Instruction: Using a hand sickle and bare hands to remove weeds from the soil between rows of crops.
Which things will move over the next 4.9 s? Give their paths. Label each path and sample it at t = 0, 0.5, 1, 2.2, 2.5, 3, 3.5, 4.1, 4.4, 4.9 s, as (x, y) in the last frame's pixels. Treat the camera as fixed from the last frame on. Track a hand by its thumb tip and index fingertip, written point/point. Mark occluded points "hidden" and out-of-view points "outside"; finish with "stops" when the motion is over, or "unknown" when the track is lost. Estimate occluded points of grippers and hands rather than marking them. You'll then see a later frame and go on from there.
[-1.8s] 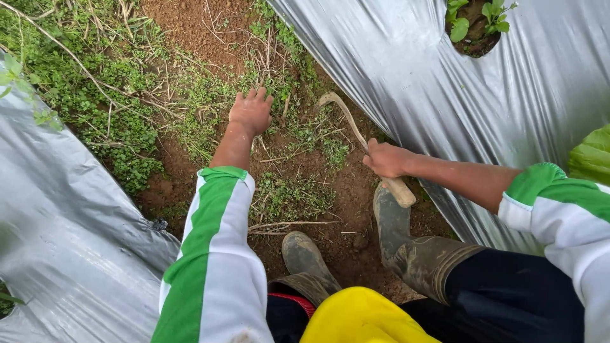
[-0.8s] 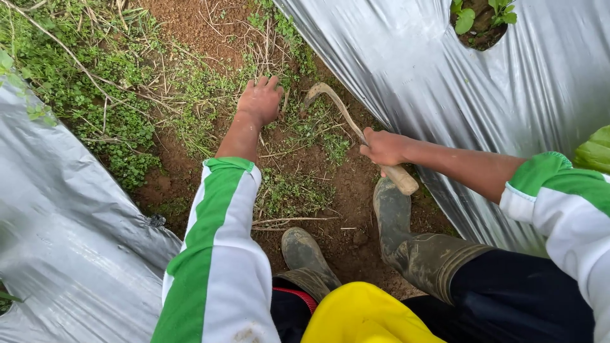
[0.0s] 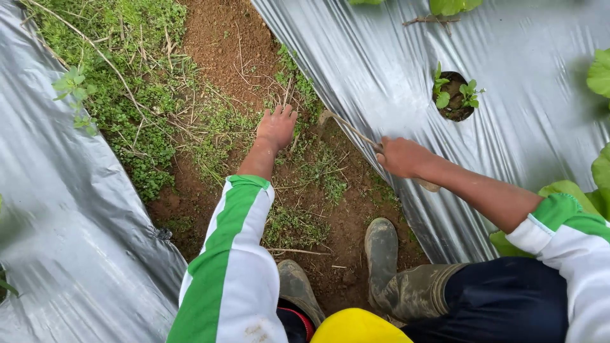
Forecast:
curved sickle with wooden handle: (370, 142) (351, 90) (350, 77) (347, 67) stops
left hand: (292, 131)/(294, 118) (310, 108)/(313, 90) (314, 94)/(306, 80) (288, 129)/(283, 129) (313, 104)/(301, 99) (312, 100)/(310, 100) (290, 122)/(279, 133) (306, 110)/(304, 104) (293, 117)/(292, 121) (307, 109)/(299, 102)
right hand: (376, 154)/(385, 143) (356, 115)/(364, 110) (356, 89)/(369, 93) stops

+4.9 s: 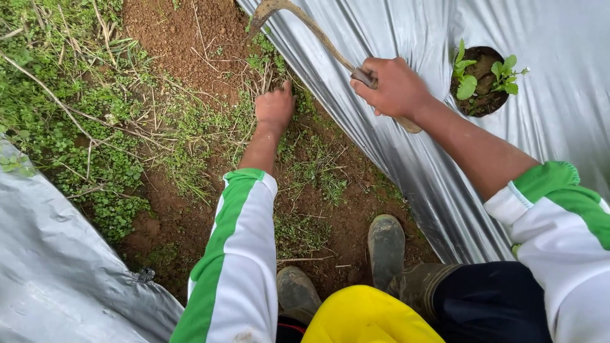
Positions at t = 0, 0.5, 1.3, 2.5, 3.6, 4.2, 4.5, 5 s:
left hand: (294, 100)/(283, 91) (286, 120)/(285, 127) (296, 122)/(284, 130) (281, 81)/(282, 84) (260, 55)/(266, 48) (283, 111)/(269, 102) (262, 51)/(245, 34) (254, 47)/(258, 37)

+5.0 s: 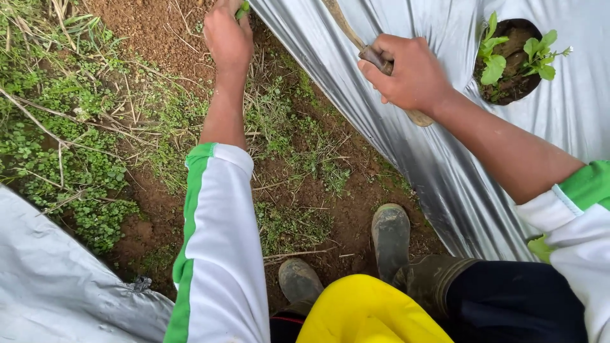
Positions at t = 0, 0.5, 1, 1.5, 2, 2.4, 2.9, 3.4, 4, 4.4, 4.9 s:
curved sickle with wooden handle: (355, 39) (353, 40) (353, 36) (354, 38) (355, 39) (354, 38) (353, 36) (354, 38) (357, 134) (345, 158) (335, 197)
left hand: (241, 19)/(246, 6) (268, 82)/(263, 86) (280, 40)/(267, 22) (239, 54)/(244, 54) (248, 43)/(238, 32) (238, 52)/(249, 53) (271, 60)/(266, 51) (281, 93)/(282, 84) (283, 148)/(275, 139) (291, 154)/(288, 147) (271, 140)/(280, 132)
right hand: (363, 63)/(376, 74) (362, 65)/(380, 76) (363, 63)/(381, 73) (363, 66)/(380, 78) (365, 65)/(382, 76) (362, 64)/(382, 75) (362, 64)/(380, 74) (362, 64)/(380, 74) (363, 162)/(372, 158) (342, 186)/(353, 174) (326, 223)/(329, 224)

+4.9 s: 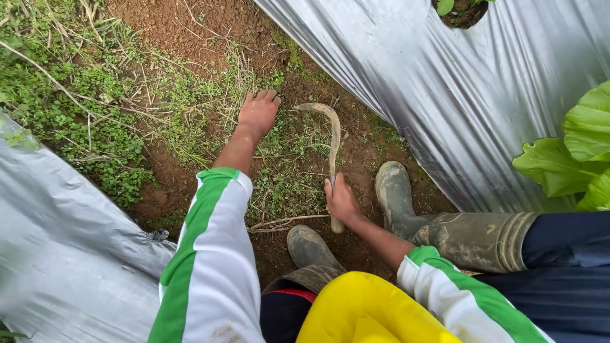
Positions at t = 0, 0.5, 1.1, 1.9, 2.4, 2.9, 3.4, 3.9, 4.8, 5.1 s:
curved sickle with wooden handle: (333, 157) (323, 123) (324, 97) (325, 132) (326, 108) (329, 123) (324, 147) (325, 152) (325, 153) (326, 130)
left hand: (270, 110)/(277, 104) (273, 106)/(271, 99) (281, 83)/(269, 79) (270, 90)/(270, 90) (279, 96)/(271, 94) (275, 101)/(271, 100) (266, 112)/(262, 118) (266, 120)/(259, 126) (265, 124)/(258, 124) (262, 125)/(258, 127)
right hand: (326, 181)/(330, 185) (319, 145)/(323, 146) (320, 124)/(328, 122) (324, 153)/(331, 151) (321, 139)/(328, 138) (325, 149)/(332, 148) (323, 171)/(327, 167) (327, 177)/(329, 176) (326, 179)/(331, 178) (324, 164)/(328, 163)

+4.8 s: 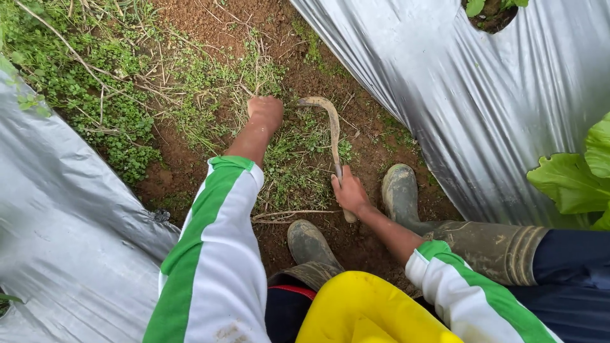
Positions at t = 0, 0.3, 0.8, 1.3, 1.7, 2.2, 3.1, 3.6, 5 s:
curved sickle with wooden handle: (335, 150) (338, 125) (336, 135) (335, 164) (335, 160) (347, 119) (324, 148) (334, 153) (332, 95)
left hand: (277, 115)/(270, 114) (273, 115)/(269, 117) (274, 119)/(273, 121) (280, 120)/(298, 97) (280, 132)/(299, 119) (273, 123)/(271, 121) (263, 120)/(263, 121) (279, 129)/(272, 125) (277, 89)/(284, 65)
right hand: (334, 175)/(338, 175) (332, 160)/(337, 160) (335, 166)/(342, 160) (337, 192)/(343, 186) (334, 187)/(341, 183) (340, 152)/(344, 152) (325, 172)/(327, 174) (335, 182)/(342, 177) (331, 128)/(336, 127)

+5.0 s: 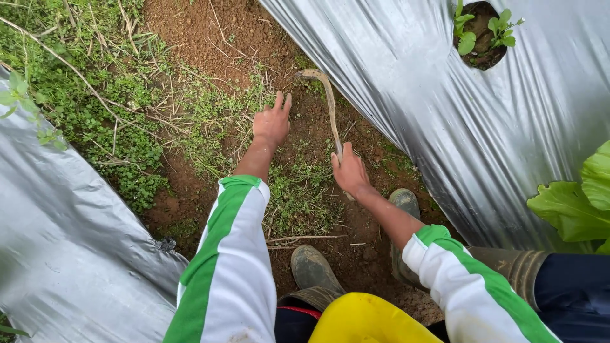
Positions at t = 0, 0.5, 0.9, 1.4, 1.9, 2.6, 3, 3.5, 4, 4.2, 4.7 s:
curved sickle with wooden handle: (334, 127) (333, 134) (334, 148) (352, 114) (339, 126) (316, 117) (314, 76) (316, 97) (322, 112) (316, 86) (320, 111)
left hand: (282, 121)/(288, 100) (274, 115)/(272, 115) (271, 117)/(269, 116) (273, 123)/(272, 116) (261, 135)/(266, 134) (273, 148)/(275, 131) (271, 155)/(271, 135) (272, 152)/(272, 136) (275, 159)/(273, 138) (278, 170)/(272, 140) (276, 176)/(271, 140)
right hand: (333, 157)/(339, 157) (334, 165)/(340, 162) (337, 175)/(344, 166) (370, 138)/(375, 125) (348, 157)/(349, 145) (321, 144)/(326, 132) (313, 112)/(321, 101) (320, 131)/(325, 119) (328, 140)/(331, 134) (317, 124)/(322, 117) (328, 139)/(332, 133)

